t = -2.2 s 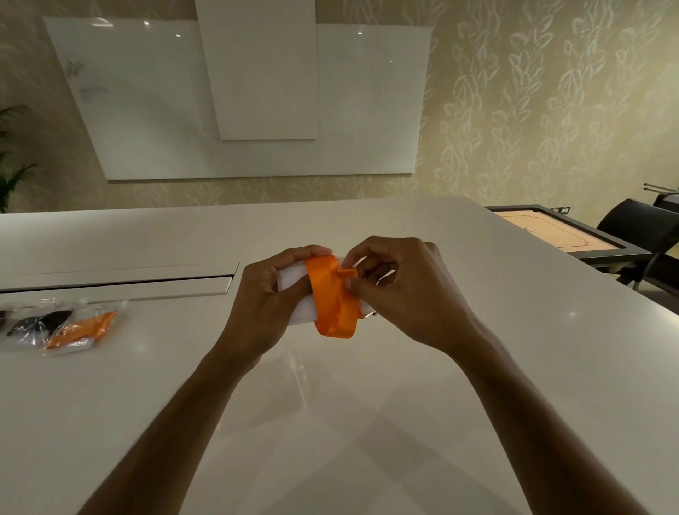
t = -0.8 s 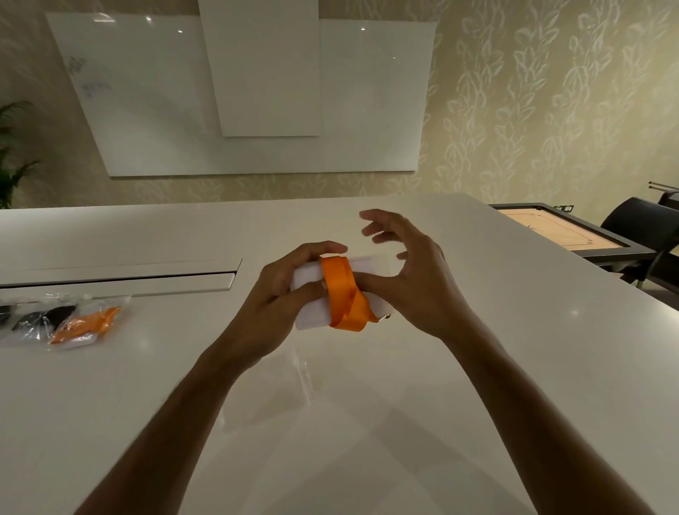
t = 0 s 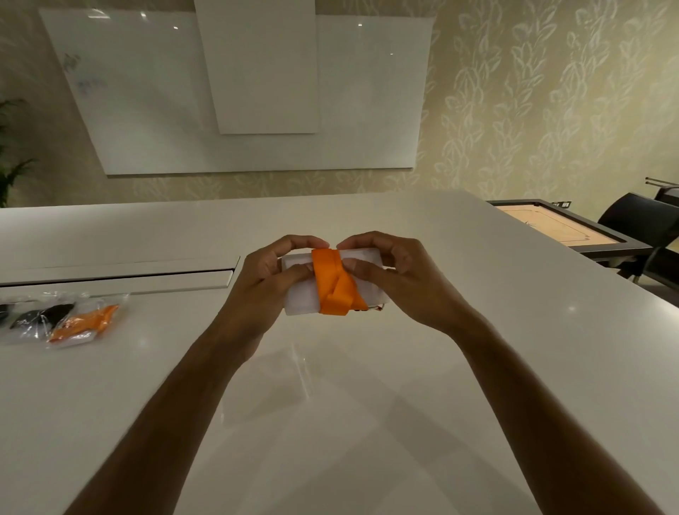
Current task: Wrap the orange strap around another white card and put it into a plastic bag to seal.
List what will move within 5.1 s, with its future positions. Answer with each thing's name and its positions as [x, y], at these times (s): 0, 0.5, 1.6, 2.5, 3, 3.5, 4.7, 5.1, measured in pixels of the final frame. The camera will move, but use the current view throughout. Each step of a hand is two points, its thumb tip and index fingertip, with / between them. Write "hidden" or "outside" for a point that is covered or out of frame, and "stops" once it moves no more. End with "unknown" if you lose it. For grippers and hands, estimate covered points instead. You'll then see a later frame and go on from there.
white card wrapped with orange strap: [333, 281] [323, 281] [353, 364] [374, 357] [369, 367] [370, 364] [355, 386] [354, 385]
clear plastic bag: [264, 382] [264, 382] [264, 382] [299, 391] [313, 402] [313, 388] [297, 370] [308, 386]
left hand: [311, 254]/[326, 243] [302, 254]/[300, 243] [324, 340]/[324, 342] [302, 375]/[308, 388] [322, 391]/[322, 393] [317, 376]/[319, 369] [337, 385]/[333, 351] [338, 396]/[316, 326]
right hand: [349, 256]/[340, 247] [323, 320]/[327, 246] [366, 400]/[367, 336] [380, 392]/[391, 335] [373, 401]/[385, 340] [376, 400]/[386, 338] [360, 421]/[364, 357] [363, 414]/[364, 356]

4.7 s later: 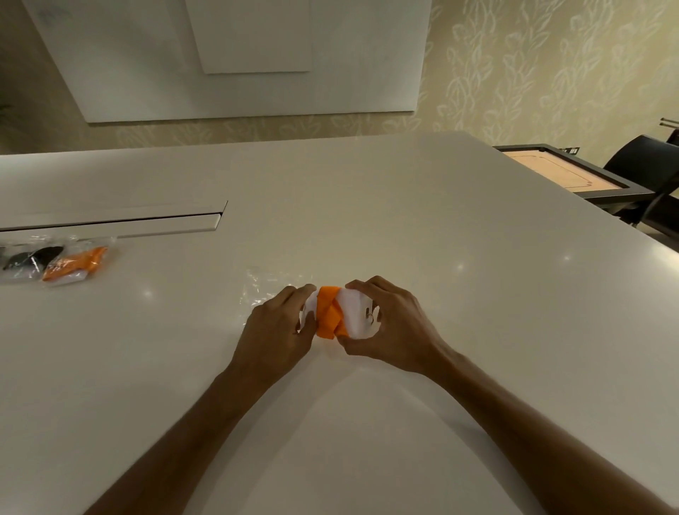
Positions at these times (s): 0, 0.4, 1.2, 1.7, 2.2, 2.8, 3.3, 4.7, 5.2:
white card wrapped with orange strap: [334, 312] [334, 312] [336, 315] [337, 320] [323, 318] [320, 326] [303, 322] [295, 339] [296, 341]
clear plastic bag: [278, 297] [287, 310] [299, 318] [313, 324] [315, 320] [321, 323] [308, 320] [295, 336] [298, 337]
left hand: [318, 312]/[314, 282] [317, 319]/[296, 257] [332, 358]/[312, 281] [344, 355]/[323, 289] [341, 347]/[314, 282] [356, 345]/[325, 282] [343, 337]/[323, 275] [289, 281]/[297, 288] [290, 282]/[298, 287]
right hand: [339, 342]/[344, 286] [342, 338]/[344, 286] [341, 313]/[345, 287] [335, 318]/[345, 287] [351, 302]/[350, 309] [332, 318]/[331, 321] [345, 329]/[332, 322] [338, 305]/[331, 305] [336, 306]/[333, 311]

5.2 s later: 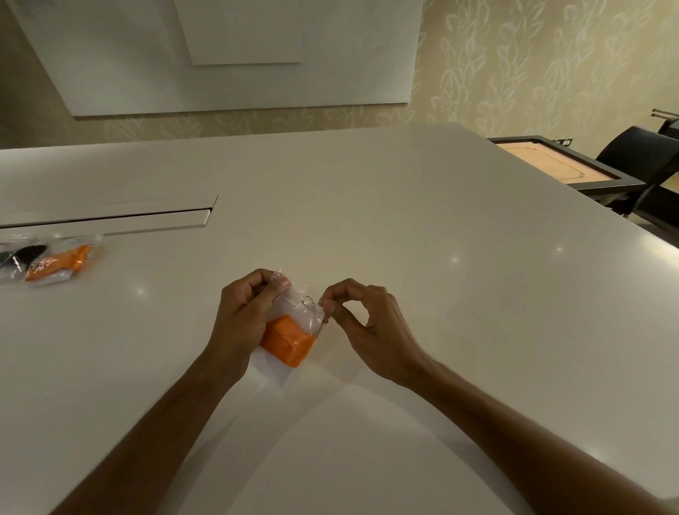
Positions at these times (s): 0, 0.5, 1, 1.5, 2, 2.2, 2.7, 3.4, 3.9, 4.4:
white card wrapped with orange strap: [287, 339] [293, 337] [298, 336] [304, 331] stops
clear plastic bag: [287, 336] [293, 335] [298, 334] [304, 329] [304, 331] [305, 331] [308, 332] [312, 335] [310, 336] [308, 331]
right hand: [327, 303]/[324, 308] [334, 302]/[338, 298] [339, 296]/[338, 296] [342, 292]/[337, 302] [341, 293]/[337, 302] [342, 293]/[340, 304] [344, 291]/[342, 301] stops

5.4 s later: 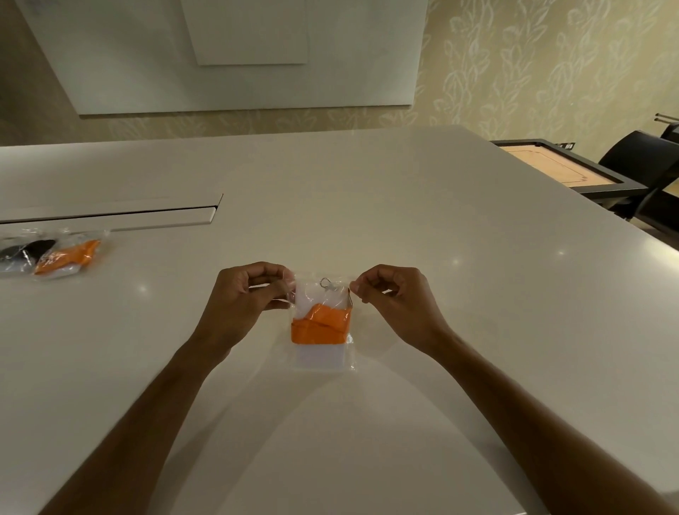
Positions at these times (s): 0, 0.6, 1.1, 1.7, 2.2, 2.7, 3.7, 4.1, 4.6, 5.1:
white card wrapped with orange strap: [320, 326] [315, 335] [318, 335] [316, 331] [320, 326] [317, 326] [262, 314] [162, 306] [129, 273] [124, 250]
clear plastic bag: [320, 325] [315, 333] [318, 333] [316, 329] [320, 325] [317, 324] [261, 315] [161, 307] [128, 274] [123, 250]
left hand: [289, 281]/[294, 278] [288, 283]/[294, 288] [290, 286]/[294, 288] [285, 284]/[291, 286] [281, 283]/[288, 284] [281, 280]/[289, 284] [230, 275]/[235, 276] [131, 281]/[132, 275] outside [33, 267]/outside
right hand: [354, 284]/[356, 293] [350, 290]/[349, 297] [353, 290]/[350, 298] [354, 288]/[356, 297] [355, 284]/[358, 296] [352, 286]/[352, 294] [263, 370]/[269, 270] [155, 346]/[175, 279] [123, 298]/[142, 247] [118, 271]/[137, 228]

